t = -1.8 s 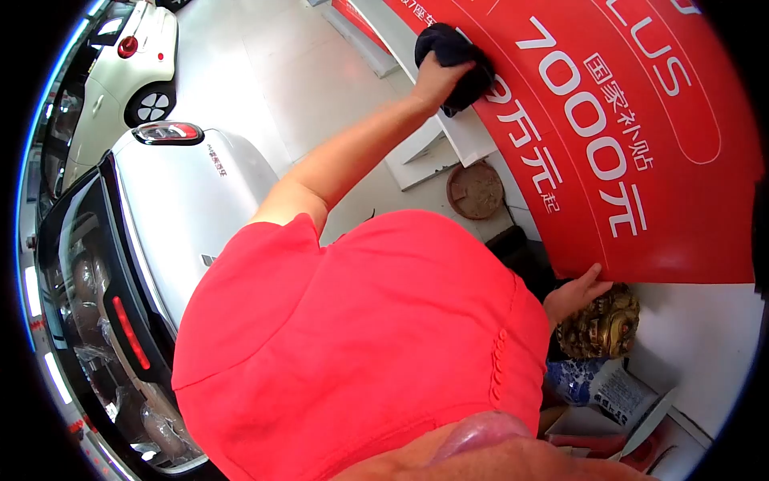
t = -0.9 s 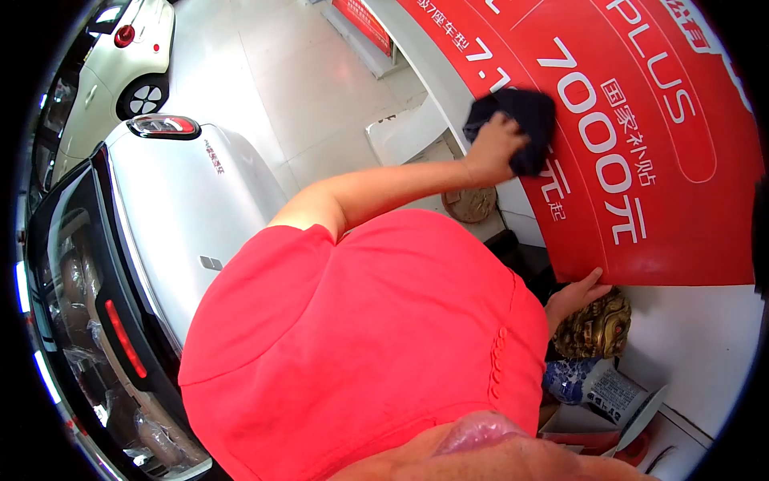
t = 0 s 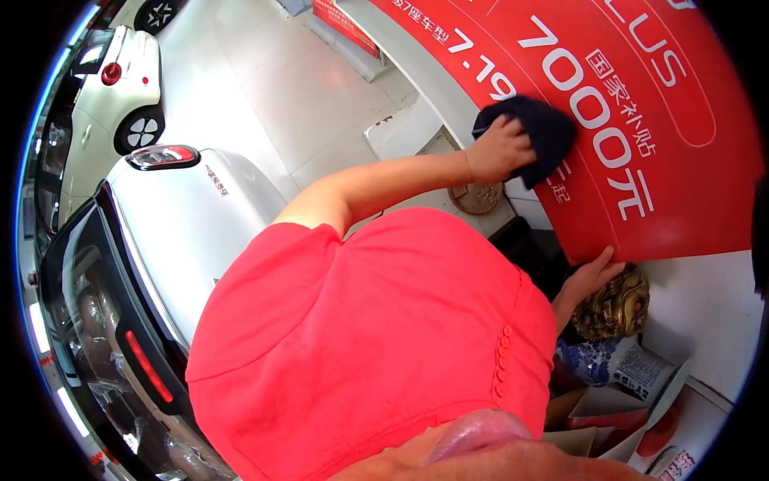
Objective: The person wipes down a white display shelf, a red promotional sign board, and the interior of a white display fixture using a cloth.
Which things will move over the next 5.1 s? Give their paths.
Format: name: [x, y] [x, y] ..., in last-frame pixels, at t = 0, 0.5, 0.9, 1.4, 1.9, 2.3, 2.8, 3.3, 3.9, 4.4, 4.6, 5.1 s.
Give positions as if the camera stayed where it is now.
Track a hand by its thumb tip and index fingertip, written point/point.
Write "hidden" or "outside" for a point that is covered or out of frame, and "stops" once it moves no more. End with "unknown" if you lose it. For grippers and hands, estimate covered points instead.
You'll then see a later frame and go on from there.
dark navy cloth: [533, 137] [538, 156] [561, 179] [530, 195] [582, 198] [528, 244] [549, 216] [642, 234] [525, 237] [585, 257] [601, 264] [723, 263]
left hand: [516, 168]/[529, 163] [519, 181]/[528, 177] [540, 202]/[551, 203] [509, 221]/[515, 223] [560, 222]/[573, 225] [503, 236]/[528, 238] [522, 223]/[541, 228] [618, 253]/[635, 264] [507, 242]/[526, 250] [563, 258]/[594, 244] [571, 271]/[609, 258] [521, 128]/[516, 79]
right hand: [614, 248]/[624, 244] [614, 248]/[623, 246] [614, 249]/[623, 246] [615, 248]/[624, 244] [615, 259]/[618, 254] [616, 259]/[621, 251] [616, 257]/[622, 249] [597, 257]/[609, 252] [621, 264]/[618, 247] [575, 273]/[602, 254] [597, 280]/[612, 257] [720, 262]/[734, 278]

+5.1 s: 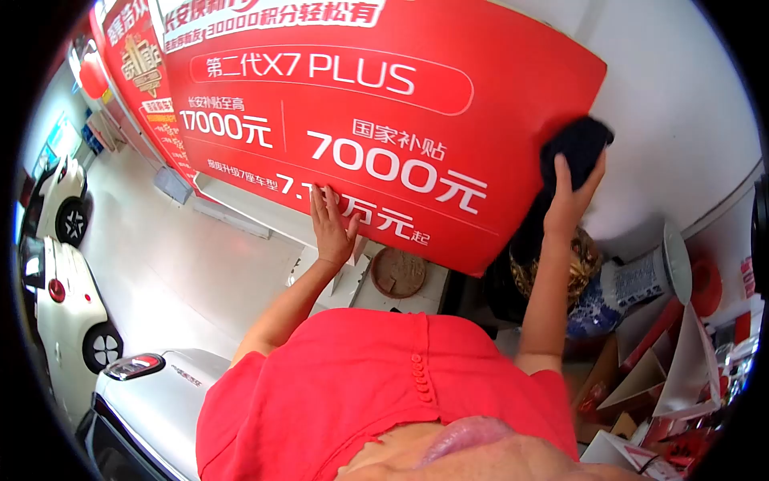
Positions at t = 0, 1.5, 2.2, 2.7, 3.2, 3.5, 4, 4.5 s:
dark navy cloth: [574, 149] [510, 233] [468, 280] [509, 225] [511, 191] [489, 182] [483, 187] [493, 220]
left hand: [358, 216]/[327, 186] [365, 216]/[334, 191] [361, 216]/[337, 193] [370, 214]/[338, 200] [376, 214]/[346, 199] [373, 215]/[343, 199] [367, 216]/[337, 202] [365, 216]/[337, 203]
right hand: [565, 153]/[600, 143] [510, 247]/[519, 234] [481, 264]/[482, 267] [511, 233]/[514, 228] [516, 193]/[521, 186] [490, 185]/[493, 179] [496, 173]/[498, 170] [467, 197]/[460, 187]

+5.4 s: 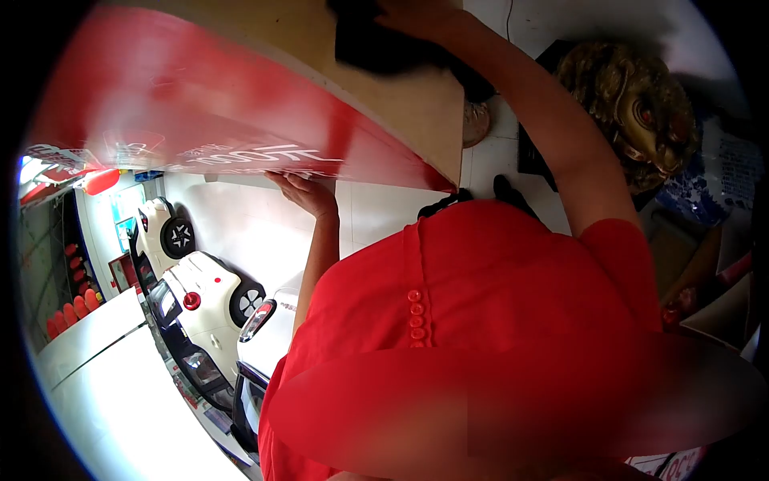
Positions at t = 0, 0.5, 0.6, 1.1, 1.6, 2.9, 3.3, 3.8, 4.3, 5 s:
dark navy cloth: [390, 44] [369, 40] [373, 39] [446, 41] [423, 57] [321, 30] [355, 93] [336, 41] [334, 31] [394, 57]
right hand: [376, 17]/[366, 2] outside outside outside outside [340, 5]/outside [306, 165]/[305, 156] [347, 13]/[353, 11] [300, 45]/[303, 35] [349, 150]/[327, 146]

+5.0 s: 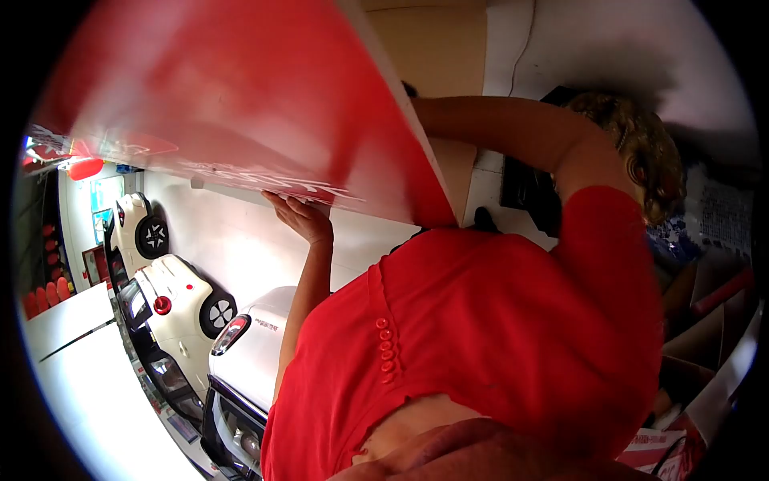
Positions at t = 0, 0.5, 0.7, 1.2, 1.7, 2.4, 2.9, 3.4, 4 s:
dark navy cloth: [410, 90] [418, 76] [422, 70] [431, 54] [444, 101] [447, 197] [457, 100] [434, 111] [386, 88]
right hand: [353, 180]/[330, 172] [301, 103]/[277, 98] [299, 70]/[281, 61] [448, 27]/[432, 12] [445, 39]/outside [384, 196]/[371, 175] [482, 96]/[462, 42] [350, 122]/[356, 105] [395, 122]/[382, 95]

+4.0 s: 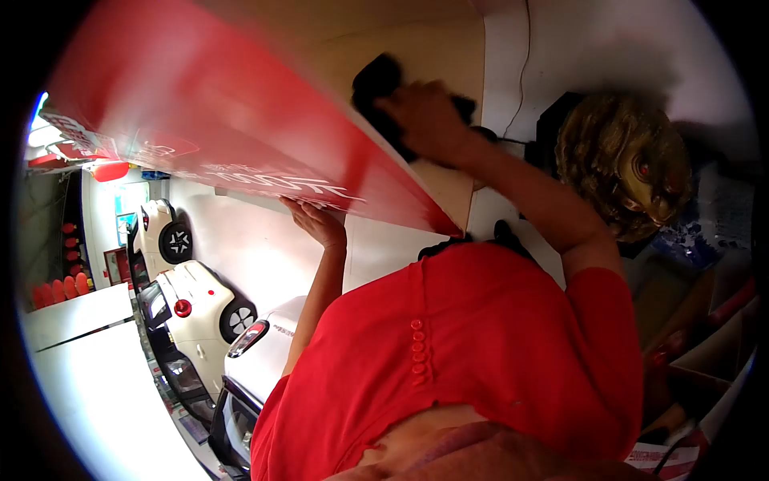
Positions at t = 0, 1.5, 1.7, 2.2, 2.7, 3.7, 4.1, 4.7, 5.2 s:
dark navy cloth: [392, 99] [448, 122] [450, 124] [425, 121] [452, 73] [515, 238] [463, 272] [292, 292] [257, 267]
right hand: [402, 131]/[389, 106] [380, 178]/[367, 172] [418, 97]/[397, 81] [364, 153]/[345, 141] [466, 70]/[460, 35] [547, 267]/[531, 247] [485, 289]/[465, 271] [311, 293]/[287, 288] [259, 268]/[255, 256]

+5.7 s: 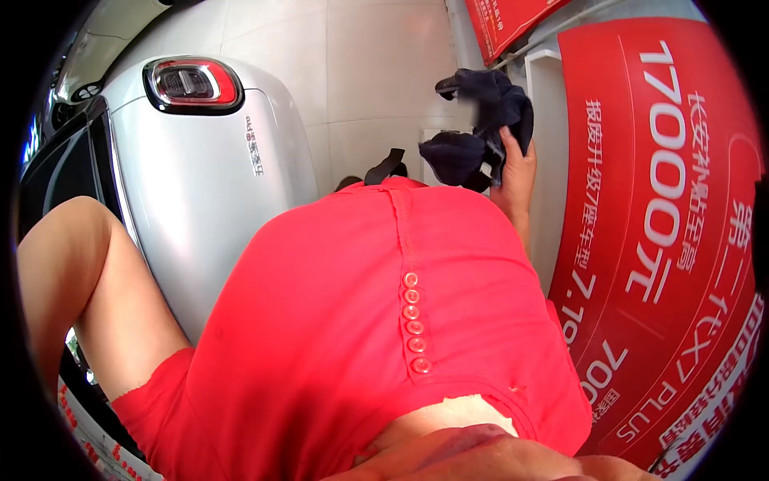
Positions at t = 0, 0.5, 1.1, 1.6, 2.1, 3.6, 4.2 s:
dark navy cloth: [483, 124] [459, 12] outside outside outside [673, 124] [657, 234]
right hand: [502, 127]/[505, 114] [480, 8]/[484, 4] outside outside outside unknown

